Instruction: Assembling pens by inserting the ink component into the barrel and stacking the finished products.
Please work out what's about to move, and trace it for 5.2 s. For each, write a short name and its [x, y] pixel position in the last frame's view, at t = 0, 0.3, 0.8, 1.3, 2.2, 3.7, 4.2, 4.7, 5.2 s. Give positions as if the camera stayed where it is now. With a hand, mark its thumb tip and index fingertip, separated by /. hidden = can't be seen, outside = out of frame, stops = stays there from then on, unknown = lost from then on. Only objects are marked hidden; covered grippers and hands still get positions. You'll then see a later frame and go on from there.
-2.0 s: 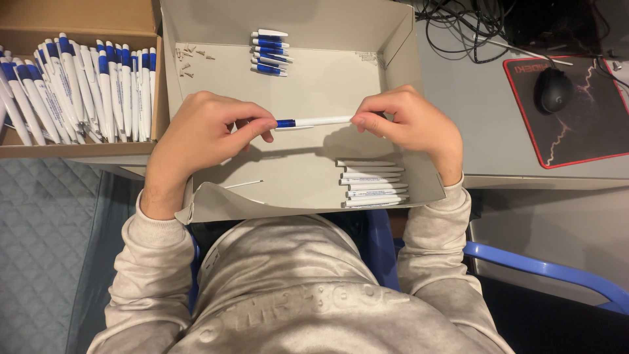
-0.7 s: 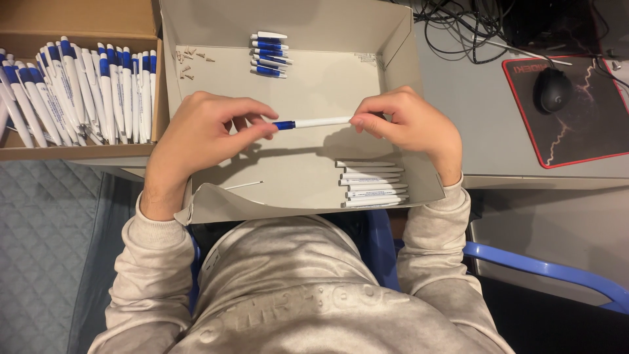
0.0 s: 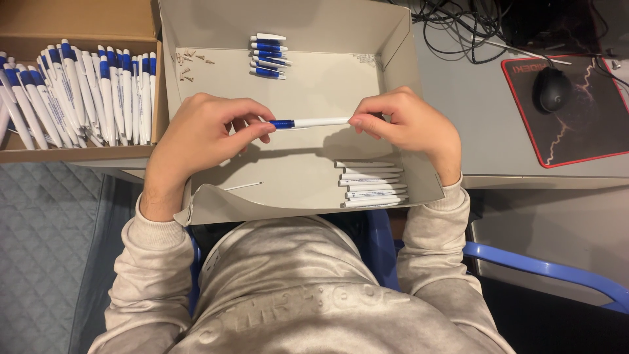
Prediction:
blue pen cap with white clip: [283, 124] [283, 125] [283, 124] [284, 118] [283, 120] [284, 119] [282, 118] [282, 119] [280, 110]
left hand: [265, 128]/[273, 125] [263, 127]/[271, 126] [263, 119]/[268, 132] [264, 128]/[273, 110] [263, 120]/[269, 130] [263, 124]/[273, 125] [260, 119]/[270, 128] [259, 119]/[267, 132] [257, 113]/[269, 118]
right hand: [353, 117]/[357, 133] [353, 121]/[353, 128] [353, 119]/[354, 130] [355, 113]/[357, 133] [353, 123]/[355, 124] [356, 113]/[357, 121] [356, 118]/[348, 123] [355, 125]/[353, 116] [358, 113]/[341, 116]

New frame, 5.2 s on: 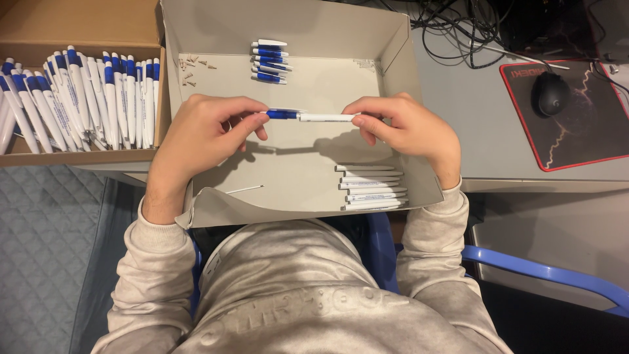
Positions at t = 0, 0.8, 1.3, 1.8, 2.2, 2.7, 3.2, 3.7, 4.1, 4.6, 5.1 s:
blue pen cap with white clip: [281, 114] [201, 26] [172, 7] [217, 19] [275, 37] [271, 48] stops
white pen barrel: [332, 118] [331, 118] [330, 119] [330, 119] [330, 122] [330, 123] [332, 116] [341, 126] [342, 130] [338, 133] [337, 133]
thin white ink refill: hidden hidden hidden hidden hidden hidden hidden hidden hidden [295, 141] [276, 154]
left hand: [258, 117]/[271, 123] [188, 34]/[190, 24] [153, 10]/outside [205, 14]/[206, 11] [262, 32]/[260, 44] [253, 47]/[247, 53] [290, 93]/[311, 84] [310, 131]/[312, 128] [299, 133]/[297, 139] [255, 146]/[255, 150] [238, 153]/[234, 155]
right hand: [358, 117]/[341, 120] [356, 122]/[347, 124] [355, 122]/[344, 123] [354, 123]/[344, 124] [354, 124]/[345, 125] [353, 125]/[344, 125] [354, 120]/[347, 121] [351, 128]/[337, 127] [346, 132]/[334, 135] [349, 132]/[340, 137] [350, 133]/[342, 138]

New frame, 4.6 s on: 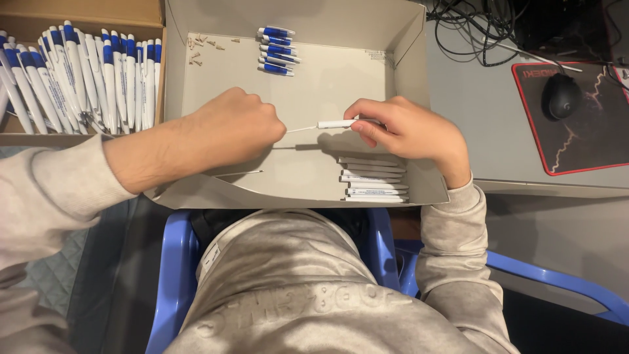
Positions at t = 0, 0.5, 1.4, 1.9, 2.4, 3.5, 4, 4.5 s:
white pen barrel: [344, 124] [343, 124] [347, 132] [343, 132] [348, 139] [359, 202] [360, 197] [357, 188]
thin white ink refill: [300, 130] [279, 142] [232, 184] hidden hidden [242, 190] [242, 190] hidden
left hand: [257, 133]/[257, 137] [239, 140]/[235, 142] [209, 171]/[217, 182] [300, 161]/[311, 153] [290, 132]/[298, 134] unknown
right hand: [356, 123]/[346, 128] [357, 125]/[348, 129] [359, 131]/[348, 133] [353, 131]/[346, 133] [360, 138]/[354, 138] [375, 204]/[377, 198] [378, 200]/[379, 195] [371, 185]/[373, 188]

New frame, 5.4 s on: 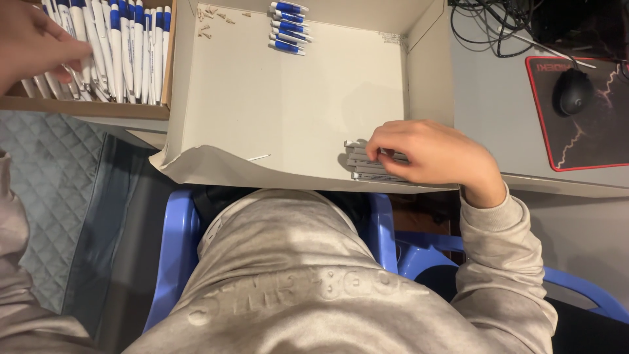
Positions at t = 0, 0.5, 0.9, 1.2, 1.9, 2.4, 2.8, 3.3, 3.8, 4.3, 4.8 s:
white pen with blue cap: hidden outside [287, 71] [299, 72] [320, 85] [327, 90] [327, 93] [328, 93] [327, 99] [331, 105] [348, 107]
left hand: [85, 51]/[75, 58] [122, 31]/[111, 32] [315, 89]/[320, 82] [296, 82]/[301, 53] [288, 91]/[293, 83] [292, 97]/[291, 80] [295, 98]/[291, 91] [291, 87]/[280, 114] [299, 102]/[303, 89] [318, 96]/[309, 94] [337, 104]/[319, 105]
right hand: [384, 157]/[376, 161] [387, 141]/[378, 147] [336, 107]/[327, 67] [345, 95]/[339, 93] [352, 89]/[341, 96] [345, 93]/[343, 107] [346, 95]/[348, 112] [345, 99]/[347, 106] [343, 102]/[347, 113] [339, 115]/[344, 113] [338, 120]/[350, 117]

